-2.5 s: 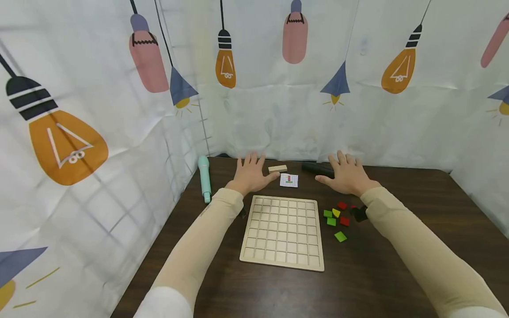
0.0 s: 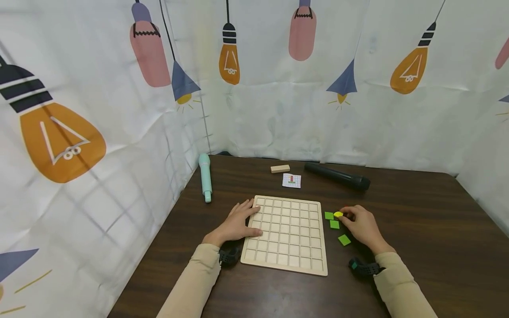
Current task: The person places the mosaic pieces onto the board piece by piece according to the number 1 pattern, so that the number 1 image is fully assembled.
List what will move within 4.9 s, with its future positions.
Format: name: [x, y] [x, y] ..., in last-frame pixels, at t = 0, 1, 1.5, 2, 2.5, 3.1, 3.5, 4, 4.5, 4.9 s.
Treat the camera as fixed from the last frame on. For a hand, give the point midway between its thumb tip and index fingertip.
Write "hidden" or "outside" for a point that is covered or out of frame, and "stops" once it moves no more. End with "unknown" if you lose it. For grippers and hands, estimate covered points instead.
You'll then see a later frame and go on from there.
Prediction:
yellow square mosaic tile: [338, 214] [328, 209] [305, 202] [285, 207] [280, 208] stops
right hand: [335, 217] [324, 212] [300, 205] [278, 209] [273, 210] [273, 211] [273, 211] [272, 211] [277, 211] [293, 212]

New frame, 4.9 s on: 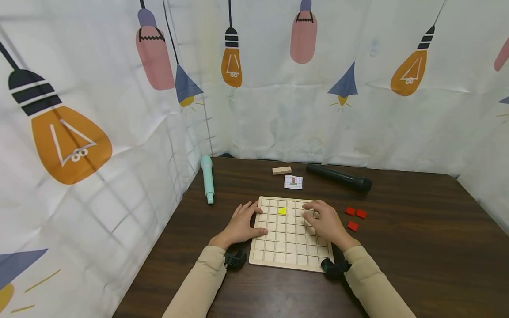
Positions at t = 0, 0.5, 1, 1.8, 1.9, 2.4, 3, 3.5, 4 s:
red square mosaic tile: [350, 211] [350, 211] [350, 211] [350, 211] [350, 210] [350, 210] [350, 209] [345, 205] [330, 205]
right hand: [296, 213] [312, 209] [336, 205] [347, 208] [347, 210] [347, 213] [348, 211] [342, 207] [325, 208]

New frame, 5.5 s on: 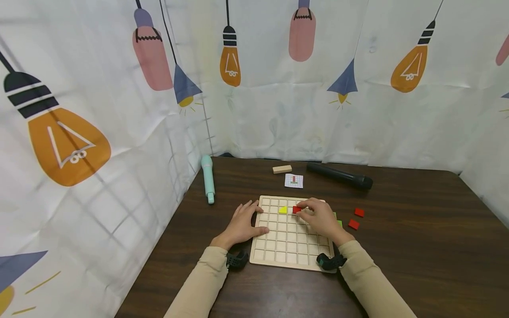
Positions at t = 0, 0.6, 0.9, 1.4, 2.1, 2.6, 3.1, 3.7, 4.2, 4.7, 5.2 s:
right hand: [290, 212] [286, 212] [286, 212] [286, 212] [285, 211] [285, 212] [294, 209] [318, 208] [342, 204] [356, 205] [358, 208]

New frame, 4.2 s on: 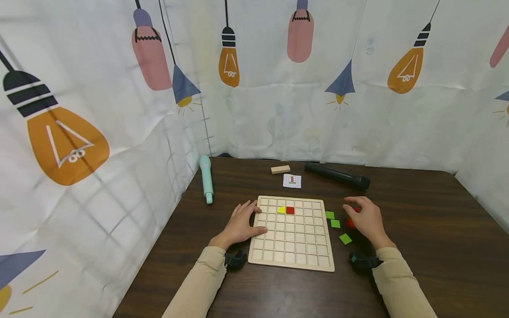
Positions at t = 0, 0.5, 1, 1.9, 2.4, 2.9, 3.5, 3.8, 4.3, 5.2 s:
red square mosaic tile: [357, 210] [357, 210] [357, 210] [357, 211] [355, 208] [339, 208] [322, 209] [318, 211] [311, 211] [292, 216]
right hand: [340, 204] [354, 205] [356, 208] [352, 214] [351, 211] [334, 210] [314, 213] [311, 213] [303, 214] [284, 219]

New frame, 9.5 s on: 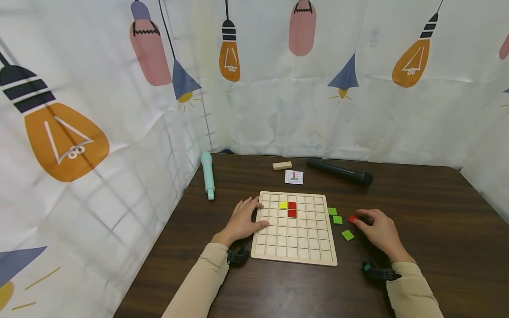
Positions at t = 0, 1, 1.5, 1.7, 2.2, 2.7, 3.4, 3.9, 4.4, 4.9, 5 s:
red square mosaic tile: [352, 219] [353, 215] [335, 215] [328, 216] [318, 219] [304, 223] [295, 221] stops
right hand: [351, 218] [348, 218] [330, 218] [324, 220] [311, 224] [296, 226] [287, 225] stops

